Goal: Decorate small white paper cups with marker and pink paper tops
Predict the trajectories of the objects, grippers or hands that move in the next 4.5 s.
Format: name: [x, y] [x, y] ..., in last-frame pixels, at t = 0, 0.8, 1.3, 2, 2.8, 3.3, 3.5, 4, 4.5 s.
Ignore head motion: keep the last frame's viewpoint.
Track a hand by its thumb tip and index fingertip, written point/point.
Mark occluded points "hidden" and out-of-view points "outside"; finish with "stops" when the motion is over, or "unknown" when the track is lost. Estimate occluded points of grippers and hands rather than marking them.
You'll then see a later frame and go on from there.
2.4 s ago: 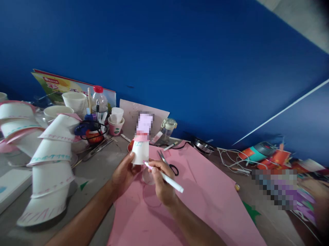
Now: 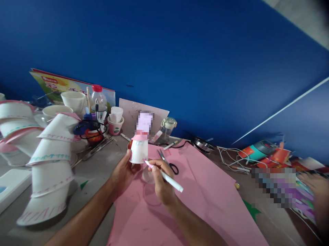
left hand: [132, 149]/[138, 148] [133, 149]/[137, 152] [134, 150]/[138, 152] [133, 150]/[138, 152] [133, 151]/[137, 154] [133, 150]/[136, 155] [134, 151]/[137, 152] stops

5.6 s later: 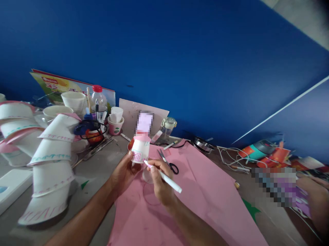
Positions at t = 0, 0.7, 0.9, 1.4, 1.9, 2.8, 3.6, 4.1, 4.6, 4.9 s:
decorated white paper cup with pink top: [140, 150] [141, 150] [140, 149] [137, 147] [140, 149] [116, 148] [92, 162] stops
white marker pen: [163, 176] [164, 176] [167, 176] [172, 173] [167, 176] [165, 176] [181, 174] [185, 170] [193, 159] [188, 158]
left hand: [135, 151]/[138, 152] [134, 150]/[138, 154] [133, 150]/[136, 154] [131, 149]/[132, 158] [138, 152]/[139, 146] [122, 157]/[115, 150] [130, 192]/[129, 186] [115, 175]/[120, 168] [136, 167]/[140, 160] [136, 171]/[138, 166]
right hand: [153, 167]/[148, 165] [153, 167]/[147, 166] [157, 166]/[152, 165] [164, 160]/[159, 150] [158, 164]/[158, 149] [156, 167]/[155, 152] [171, 161]/[171, 145] [176, 158]/[176, 144] [182, 148]/[183, 137] [178, 148]/[179, 137]

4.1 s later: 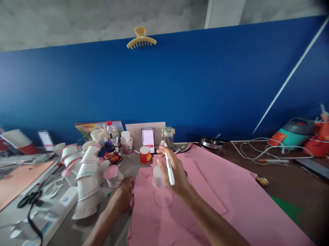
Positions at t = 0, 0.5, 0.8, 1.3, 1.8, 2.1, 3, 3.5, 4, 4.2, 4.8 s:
white marker pen: [169, 167] [173, 155] [169, 153] [166, 148] [157, 156] [151, 157] [132, 163] [141, 161] [138, 172] [136, 176] [136, 175]
small white marker cap: hidden hidden hidden [127, 170] [127, 170] [127, 170] hidden hidden [130, 169] [132, 169] [133, 169]
pink paper circle: [163, 197] [163, 197] [163, 197] [163, 197] [167, 201] [165, 206] [164, 217] stops
left hand: [130, 185]/[135, 178] [146, 176]/[149, 170] [147, 179]/[149, 175] [159, 205]/[163, 201] [159, 204]/[161, 210] [157, 202]/[163, 207] [133, 177]/[134, 174] unknown
right hand: [160, 159]/[158, 148] [168, 150]/[169, 141] [168, 151]/[169, 142] [167, 152]/[168, 143] [157, 165]/[156, 153] [155, 168]/[153, 154] [146, 168]/[142, 155] [144, 168]/[142, 156] [138, 174]/[136, 176] [136, 178]/[135, 179] [138, 178]/[135, 176]

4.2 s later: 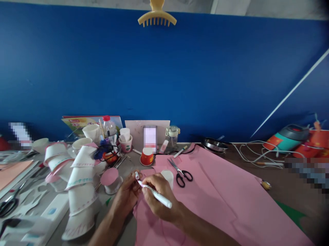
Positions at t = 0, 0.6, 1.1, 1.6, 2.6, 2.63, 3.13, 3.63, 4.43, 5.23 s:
white marker pen: [156, 195] [153, 192] [150, 197] [149, 198] [143, 183] [143, 183] [142, 186] stops
small white marker cap: [137, 176] [139, 176] [138, 179] [139, 178] [134, 169] [134, 168] [138, 168] stops
pink paper circle: [174, 232] [174, 232] [174, 232] [174, 232] [174, 232] [174, 232] [174, 232] [168, 204] [139, 173] [153, 182]
black-handled scissors: [180, 174] [180, 174] [180, 174] [180, 174] [180, 174] [180, 174] [178, 173] [178, 172] [178, 176] [168, 175]
left hand: [138, 174]/[137, 174] [140, 176]/[139, 173] [146, 188]/[139, 177] [143, 187]/[139, 175] unknown
right hand: [145, 188]/[142, 188] [145, 187]/[142, 184] [142, 191]/[137, 180] [143, 190]/[136, 183] [181, 165]/[178, 157] [180, 166]/[177, 158] [179, 171]/[179, 165] [181, 176]/[182, 173] [182, 182]/[176, 175] [160, 186]/[162, 173]

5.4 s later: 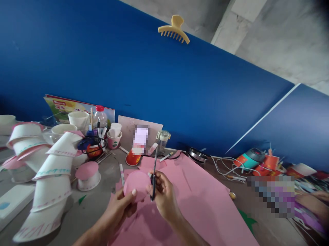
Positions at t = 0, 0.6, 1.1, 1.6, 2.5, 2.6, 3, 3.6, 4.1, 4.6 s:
pink paper circle: [137, 186] [122, 177] [124, 179] [124, 180] [124, 180] stops
black-handled scissors: [154, 176] [136, 197] [135, 200] [134, 200] [135, 200] [135, 199] [135, 198] [135, 199] [135, 199] [149, 188]
left hand: [138, 189]/[136, 194] [133, 183]/[129, 190] [134, 184]/[127, 199] [136, 184]/[128, 200] [135, 184]/[130, 196] [135, 184]/[130, 197] [135, 184]/[130, 197] [135, 184]/[130, 197] [135, 185]/[130, 197] [135, 183]/[132, 194]
right hand: [144, 187]/[149, 174] [130, 209]/[130, 195] [130, 211]/[129, 197] [130, 208]/[129, 196] [129, 209]/[128, 199] [130, 208]/[128, 199] [131, 208]/[128, 198] [128, 209]/[127, 202] [129, 208]/[128, 200] [140, 195]/[142, 184]

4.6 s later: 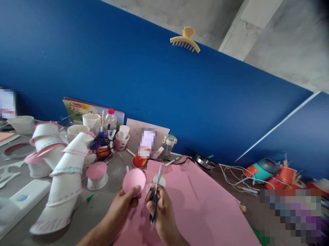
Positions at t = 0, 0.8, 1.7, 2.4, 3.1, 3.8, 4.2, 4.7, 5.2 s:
pink paper circle: [134, 182] [135, 172] [132, 170] [135, 172] [135, 172] [128, 168] [132, 170] [139, 176] [146, 185]
black-handled scissors: [156, 192] [155, 194] [139, 210] [139, 207] [139, 206] [140, 207] [171, 178] [174, 183] [177, 182]
left hand: [142, 186]/[138, 196] [134, 177]/[130, 184] [131, 172]/[127, 179] [132, 174]/[128, 183] [133, 174]/[128, 182] [128, 173]/[124, 177] [130, 173]/[126, 180] [137, 178]/[133, 186] [143, 186]/[137, 194]
right hand: [147, 198]/[149, 187] [147, 199]/[147, 193] [129, 220]/[132, 212] [130, 217]/[132, 209] [130, 218]/[133, 210] [131, 218]/[135, 213] [170, 188]/[167, 177] [178, 189]/[176, 191] [158, 192]/[156, 189]

